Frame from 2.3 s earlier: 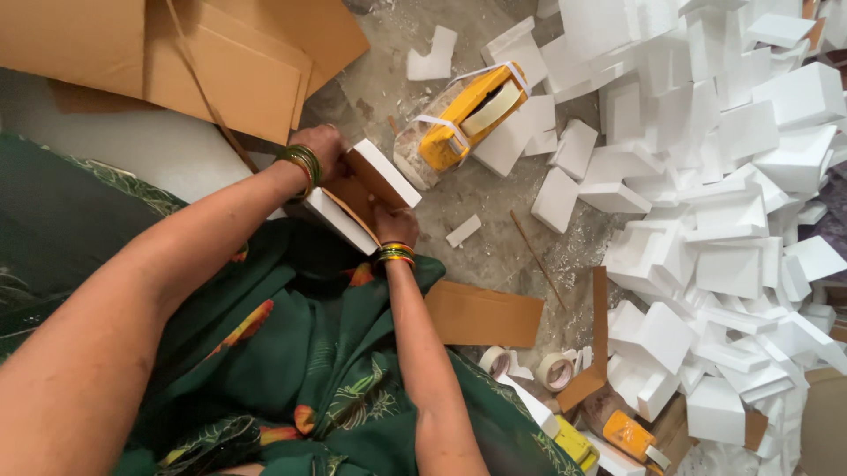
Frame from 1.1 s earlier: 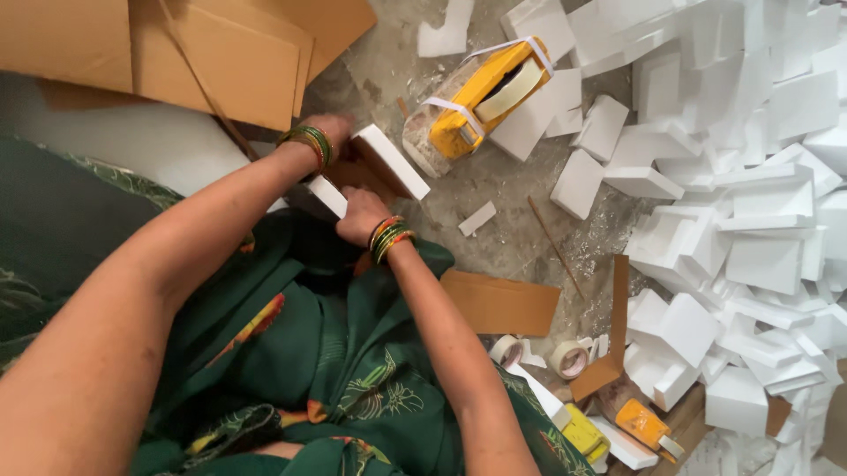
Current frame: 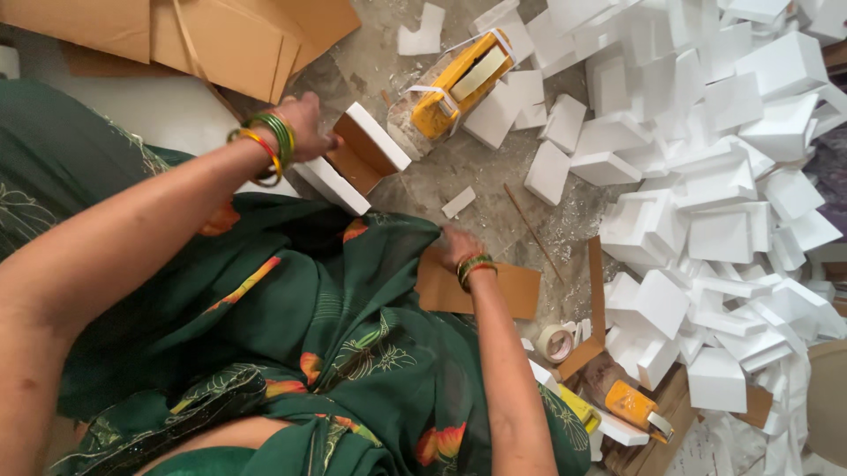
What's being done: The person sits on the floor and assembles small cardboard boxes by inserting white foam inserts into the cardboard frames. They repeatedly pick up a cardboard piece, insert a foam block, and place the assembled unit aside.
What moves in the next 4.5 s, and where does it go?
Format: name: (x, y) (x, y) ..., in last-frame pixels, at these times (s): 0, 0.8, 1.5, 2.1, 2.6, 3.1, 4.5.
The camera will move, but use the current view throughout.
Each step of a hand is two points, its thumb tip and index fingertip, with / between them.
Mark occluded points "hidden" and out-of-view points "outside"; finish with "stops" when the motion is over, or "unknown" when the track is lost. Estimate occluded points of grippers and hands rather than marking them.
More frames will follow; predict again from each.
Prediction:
U-shaped white foam insert with brown cardboard lining: (351, 160) (365, 117) (439, 204) (442, 196) (448, 184) (407, 213) (393, 171)
rectangular brown cardboard strip: (479, 287) (420, 208) (409, 195) (430, 196) (467, 154) (452, 167) (383, 180)
left hand: (341, 142)/(306, 106) (330, 119)/(302, 50) (347, 179)/(324, 152) (409, 165)/(401, 185) (392, 108)/(409, 159) (398, 149)/(417, 174) (405, 140)/(398, 127)
right hand: (448, 253)/(443, 230) (339, 219)/(384, 174) (406, 198)/(427, 193) (406, 185)/(415, 189) (403, 223)/(432, 184) (384, 283)/(385, 227) (386, 208)/(389, 182)

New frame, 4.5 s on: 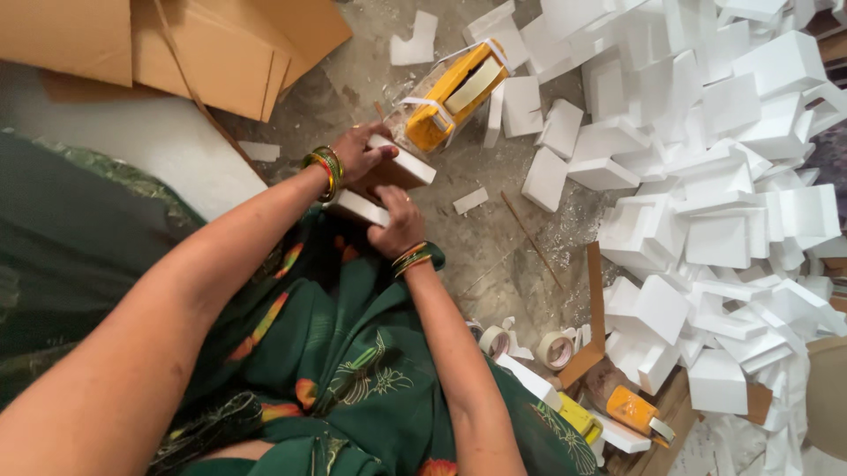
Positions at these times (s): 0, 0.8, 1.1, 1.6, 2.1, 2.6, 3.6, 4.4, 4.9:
U-shaped white foam insert with brown cardboard lining: (381, 182) (377, 181) (377, 180) (369, 185) (369, 190) (369, 191) (376, 190) (374, 203) (365, 192)
rectangular brown cardboard strip: (371, 193) (368, 193) (367, 192) (354, 207) (338, 225) (329, 231) (333, 235) (329, 241) (321, 239)
left hand: (393, 151)/(386, 136) (390, 120)/(398, 132) (391, 120)/(395, 131) (400, 129)/(389, 135) (385, 167)/(404, 153) (385, 171)/(402, 156) (391, 182)/(404, 149) (383, 192)/(396, 153) (365, 166)/(390, 142)
right hand: (375, 221)/(378, 195) (412, 175)/(438, 155) (414, 175)/(437, 158) (408, 176)/(424, 149) (406, 173)/(420, 152) (436, 147)/(436, 148) (389, 194)/(397, 182) (409, 198)/(408, 188) (396, 201)/(414, 174)

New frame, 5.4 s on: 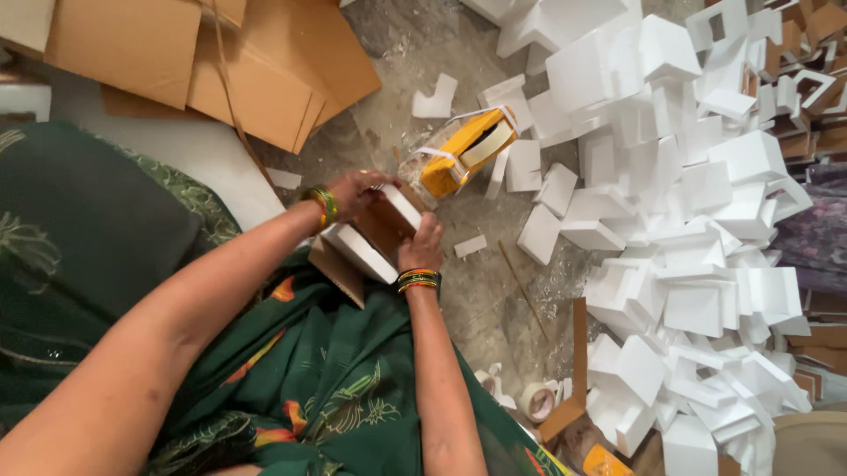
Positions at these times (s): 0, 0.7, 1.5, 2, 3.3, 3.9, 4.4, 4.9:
rectangular brown cardboard strip: (340, 268) (339, 260) (340, 263) (336, 268) (351, 249) (377, 211) (376, 226) (375, 231)
left hand: (379, 194)/(398, 182) (377, 189)/(406, 180) (386, 198)/(406, 183) (388, 201)/(401, 183) (388, 224)/(343, 173) (373, 218)/(381, 129) (389, 209)/(407, 152) (397, 200)/(404, 180)
right hand: (407, 234)/(425, 214) (464, 160)/(462, 168) (379, 216)/(383, 219) (419, 178)/(420, 181) (398, 211)/(427, 202) (413, 220)/(421, 200) (398, 226)/(412, 211) (404, 217)/(426, 192)

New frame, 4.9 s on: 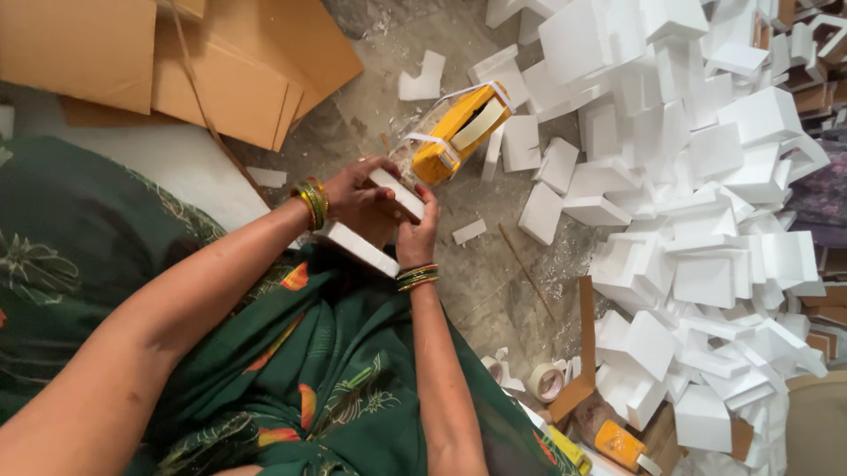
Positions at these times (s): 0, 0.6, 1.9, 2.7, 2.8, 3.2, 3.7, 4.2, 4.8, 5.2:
strip of clear tape: hidden hidden hidden hidden hidden hidden (438, 168) (438, 195) hidden hidden
left hand: (390, 194)/(395, 173) (398, 212)/(405, 195) (393, 204)/(406, 193) (394, 204)/(404, 193) (394, 203)/(405, 192) (393, 201)/(406, 192) (397, 209)/(407, 191) (393, 202)/(404, 192) (406, 223)/(405, 194) (399, 220)/(403, 186)
right hand: (398, 211)/(419, 184) (455, 171)/(460, 164) (441, 169)/(440, 175) (457, 170)/(464, 164) (454, 165)/(460, 158) (460, 174)/(464, 170) (427, 175)/(431, 173) (432, 224)/(433, 223) (393, 237)/(393, 234) (392, 235)/(393, 231)

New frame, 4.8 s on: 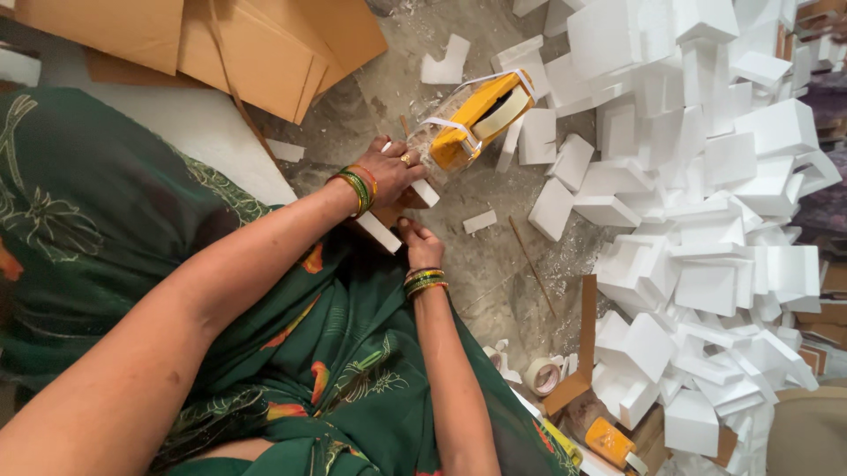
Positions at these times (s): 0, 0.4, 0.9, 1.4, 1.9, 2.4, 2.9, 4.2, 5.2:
rectangular brown cardboard strip: (386, 216) (376, 203) (373, 208) (375, 205) (392, 219) (386, 224) (380, 225) (379, 231) (400, 203)
left hand: (419, 207)/(419, 178) (412, 204)/(418, 169) (413, 211)/(410, 172) (410, 188)/(412, 169) (392, 177)/(417, 165) (395, 178)/(420, 171) (393, 177)/(420, 167) (397, 196)/(408, 175) (388, 207)/(355, 169)
right hand: (402, 221)/(402, 218) (400, 219)/(401, 215) (420, 180)/(414, 181) (415, 211)/(421, 186) (424, 219)/(431, 206) (480, 143)/(478, 147) (405, 207)/(404, 201) (411, 179)/(415, 182) (416, 198)/(443, 207)

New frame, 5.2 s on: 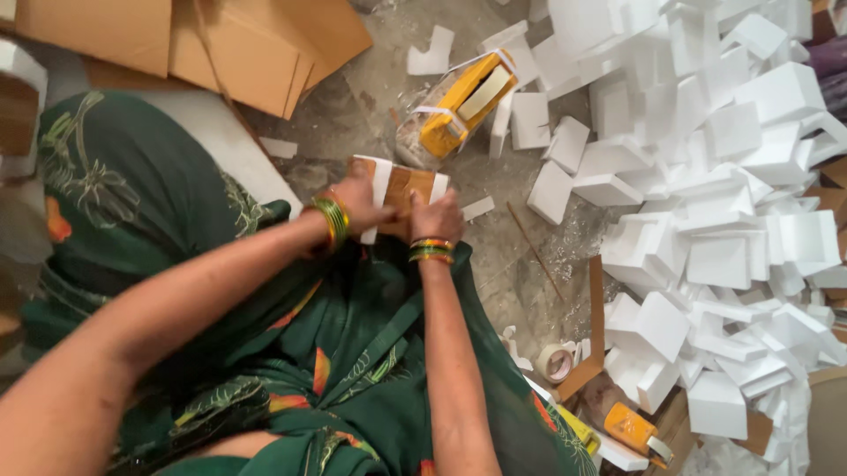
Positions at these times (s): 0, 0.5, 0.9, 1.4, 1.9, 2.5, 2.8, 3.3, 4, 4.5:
U-shaped white foam insert with brown cardboard lining: (402, 198) (392, 190) (385, 198) (404, 190) (411, 192) (409, 184) (410, 188) (400, 217) (407, 178) (399, 179)
rectangular brown cardboard strip: (397, 198) (396, 215) (388, 207) (404, 195) (406, 202) (403, 194) (403, 199) (396, 221) (403, 184) (394, 188)
strip of clear tape: hidden hidden (459, 124) (388, 195) (364, 236) (361, 232) (366, 235) (366, 232) (365, 227) (364, 238)
left hand: (385, 203)/(350, 169) (378, 166)/(377, 150) (368, 188)/(367, 145) (376, 174)/(371, 123) (388, 171)/(385, 139) (384, 162)/(379, 123) (395, 165)/(391, 134) (367, 204)/(379, 158) (375, 169)/(367, 111) (371, 164)/(362, 119)
right hand: (412, 193)/(440, 200) (447, 193)/(439, 204) (462, 125)/(461, 137) (370, 229)/(375, 225) (353, 250)/(365, 243) (346, 250)/(350, 242) (371, 241)/(374, 238) (463, 179)/(447, 175) (374, 238)/(375, 235) (355, 256)/(354, 254)

